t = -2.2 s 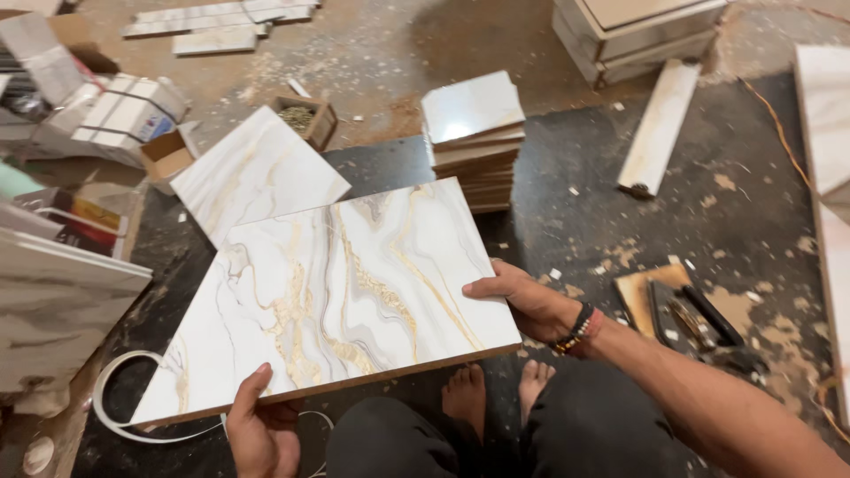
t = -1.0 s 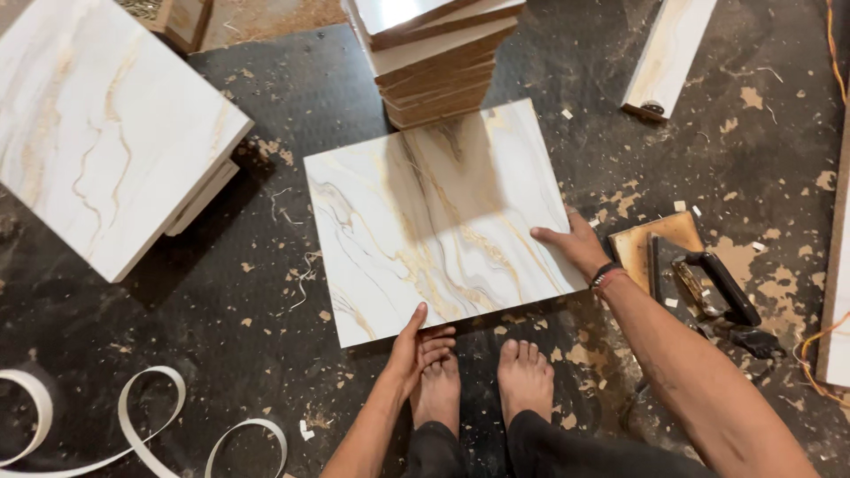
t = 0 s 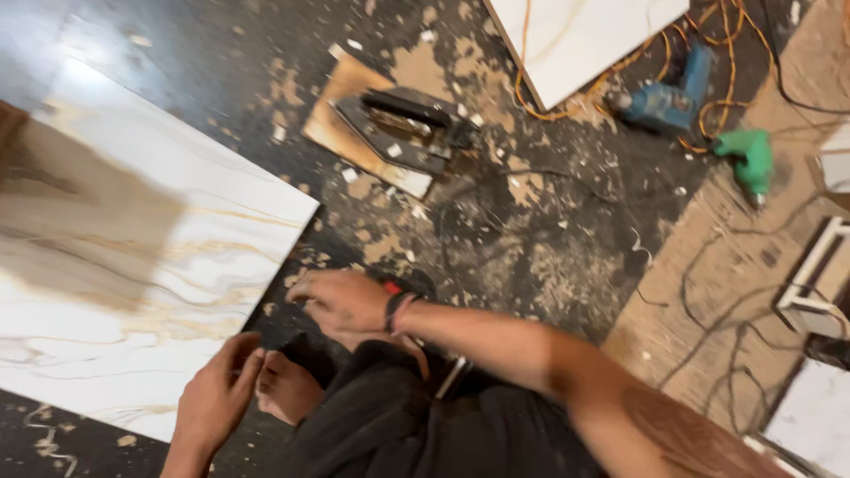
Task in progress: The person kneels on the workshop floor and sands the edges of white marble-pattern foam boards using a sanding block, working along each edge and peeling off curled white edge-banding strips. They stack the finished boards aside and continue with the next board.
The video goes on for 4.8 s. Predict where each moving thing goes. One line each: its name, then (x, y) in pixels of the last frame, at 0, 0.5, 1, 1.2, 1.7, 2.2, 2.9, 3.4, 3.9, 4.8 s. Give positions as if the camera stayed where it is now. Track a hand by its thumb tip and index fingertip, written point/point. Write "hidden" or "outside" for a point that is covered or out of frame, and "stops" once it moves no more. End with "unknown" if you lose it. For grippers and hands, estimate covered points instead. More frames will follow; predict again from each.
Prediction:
white marble board with grey and gold veins: (113, 252) (113, 252) (113, 252) (113, 252) (156, 275) (156, 286) (179, 277) (182, 293) stops
flat dark metal scraper blade: hidden (504, 356) (487, 323) (437, 288) (411, 248) (481, 117) (342, 184) (368, 221) (374, 227) (395, 231)
left hand: (263, 350)/(257, 335) (293, 381)/(292, 364) (292, 345)/(281, 330) (208, 344)/(167, 324) (255, 394)/(216, 368) (263, 396)/(224, 371) (109, 289)/outside (118, 319)/(7, 306) (138, 300)/(19, 282) (146, 306)/(30, 281)
right hand: (309, 307)/(293, 297) (517, 341)/(527, 317) (488, 332)/(492, 297) (440, 284)/(437, 269) (380, 219)/(383, 206) (485, 142)/(507, 107) (322, 190)/(347, 165) (363, 203)/(362, 187) (360, 203)/(360, 186) (377, 199)/(366, 199)

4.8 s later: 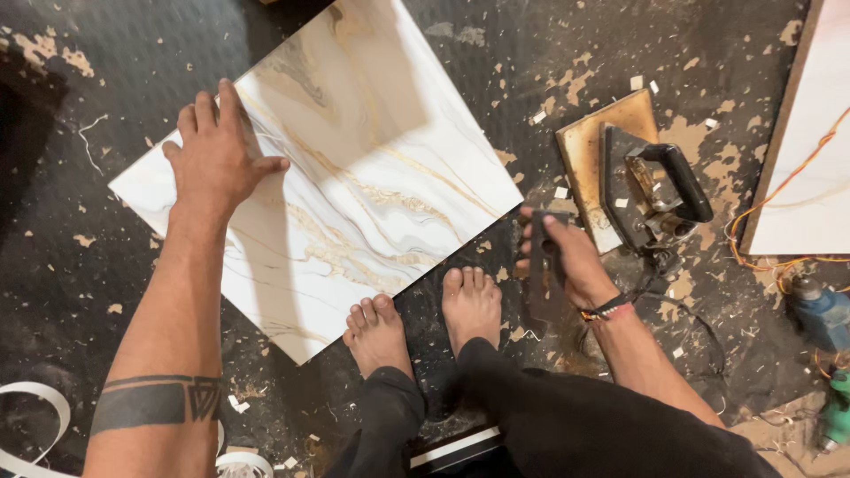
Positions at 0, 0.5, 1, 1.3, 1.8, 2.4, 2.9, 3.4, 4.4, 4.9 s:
white marble board with grey and gold veins: (325, 173) (326, 172) (324, 173) (322, 172) (334, 177) (336, 182) (353, 193) stops
flat dark metal scraper blade: (541, 259) (534, 249) (530, 244) (523, 210) (461, 107) (467, 121) (497, 149) (495, 69) (515, 47) (522, 39)
left hand: (290, 168)/(222, 79) (290, 168)/(221, 78) (291, 167)/(220, 73) (292, 168)/(221, 71) (298, 167)/(228, 71) (242, 214)/(145, 204) (254, 192)/(166, 154) (258, 198)/(170, 158) (262, 196)/(173, 157) (265, 196)/(179, 157)
right hand: (544, 220)/(525, 209) (530, 206)/(524, 198) (524, 200)/(532, 195) (519, 185)/(523, 180) (444, 83)/(451, 75) (458, 99)/(461, 93) (496, 127)/(503, 118) (486, 43)/(494, 35) (494, 29)/(491, 15) (510, 26)/(506, 16)

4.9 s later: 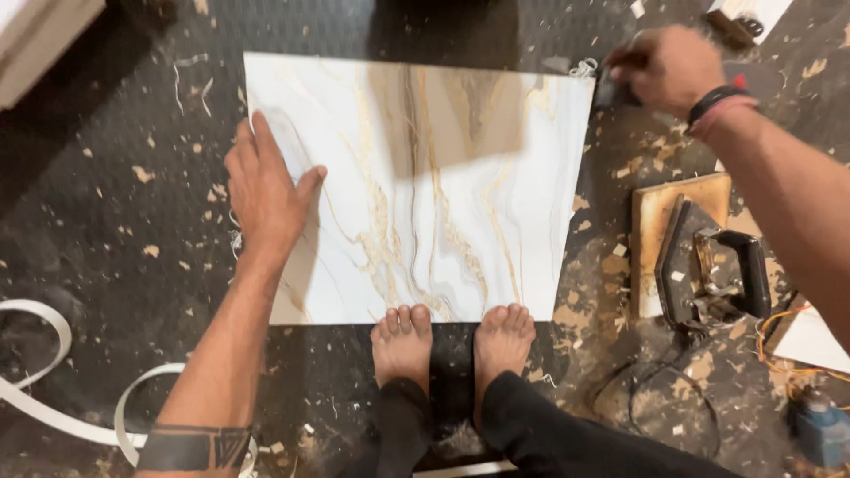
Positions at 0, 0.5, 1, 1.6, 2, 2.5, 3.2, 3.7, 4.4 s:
white marble board with grey and gold veins: (414, 193) (420, 192) (426, 195) (457, 197) (456, 195) (463, 198) (477, 170) (477, 176) (498, 179)
white marble board with thin gold veins: (16, 19) (16, 19) (16, 19) (16, 19) (16, 19) (16, 19) (16, 19) (16, 19) outside
flat dark metal scraper blade: (614, 90) (719, 40) (491, 1) outside outside (336, 84) (260, 185) (295, 262) (491, 180)
left hand: (322, 173)/(252, 113) (329, 173)/(260, 117) (337, 174)/(270, 116) (366, 187)/(311, 132) (370, 186)/(315, 131) (373, 186)/(320, 131) (460, 218)/(443, 165) (467, 251)/(477, 208) outside
right hand: (607, 75)/(604, 64) (590, 70)/(586, 66) (394, 56)/(389, 55) (373, 53)/(363, 48) (313, 43)/(300, 38) (279, 49)/(270, 57) (298, 249)/(316, 250) (270, 354)/(270, 351) (480, 166)/(474, 168)

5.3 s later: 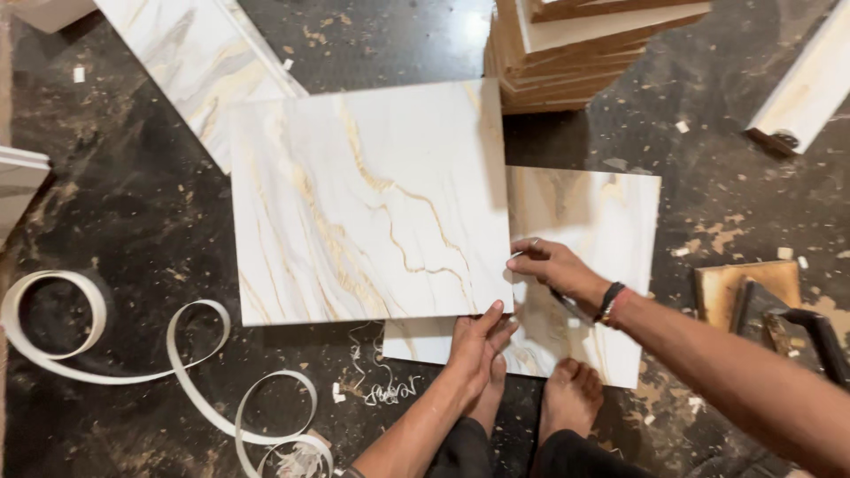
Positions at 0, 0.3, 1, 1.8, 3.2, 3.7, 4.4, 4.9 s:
white marble board with thin gold veins: (372, 206) (378, 235) (466, 242) (516, 230) (506, 229) (501, 229) (502, 232) (503, 240)
flat dark metal scraper blade: (568, 305) (529, 287) (616, 304) (574, 391) (651, 360) (634, 357) (635, 245) (646, 276)
left hand: (499, 305)/(502, 298) (501, 345)/(509, 360) (366, 313)/(344, 296) (452, 293)/(440, 236) (488, 333)/(533, 282) (493, 351)/(535, 292) (499, 349)/(547, 305) (502, 360)/(551, 323)
right hand: (514, 262)/(511, 254) (505, 298)/(513, 290) (590, 303)/(607, 289) (608, 361)/(603, 354) (642, 329)/(645, 319) (629, 335)/(632, 328) (632, 224)/(635, 220) (637, 252)/(642, 246)

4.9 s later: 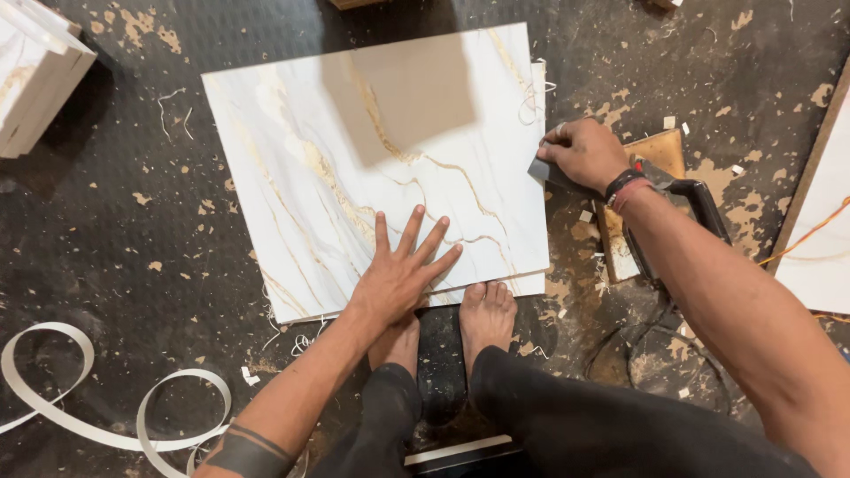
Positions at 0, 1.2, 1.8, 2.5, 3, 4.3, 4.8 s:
white marble board with thin gold veins: (385, 170) (387, 173) (389, 174) (386, 172) (391, 172) (407, 173) (405, 175)
flat dark metal scraper blade: (549, 173) (547, 41) (572, 72) (554, 55) (559, 31) (472, 38) (439, 51)
left hand: (422, 292)/(461, 244) (426, 294)/(472, 259) (427, 292)/(473, 257) (430, 295)/(474, 258) (433, 287)/(479, 259) (470, 281)/(497, 258) (476, 281)/(501, 258)
right hand: (537, 150)/(541, 142) (524, 13)/(528, 21) (551, 37)/(551, 38) (531, 21)/(534, 14) (532, 6)/outside (454, 19)/(457, 19) (422, 32)/(421, 32)

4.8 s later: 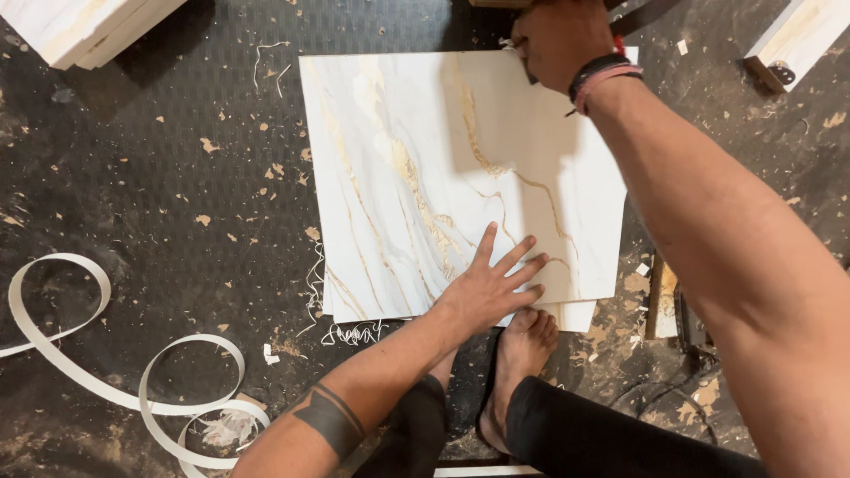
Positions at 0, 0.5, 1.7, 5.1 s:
white marble board with thin gold veins: (462, 182) (477, 188) (483, 192) (500, 193)
flat dark metal scraper blade: (534, 69) (663, 46) (439, 76) (392, 69)
left hand: (510, 304)/(539, 288) (503, 318)/(536, 301) (510, 280)/(532, 247) (499, 231)/(518, 187)
right hand: (524, 46)/(521, 46) (552, 68)/(553, 69) (431, 48)/(426, 49) (371, 38)/(365, 37)

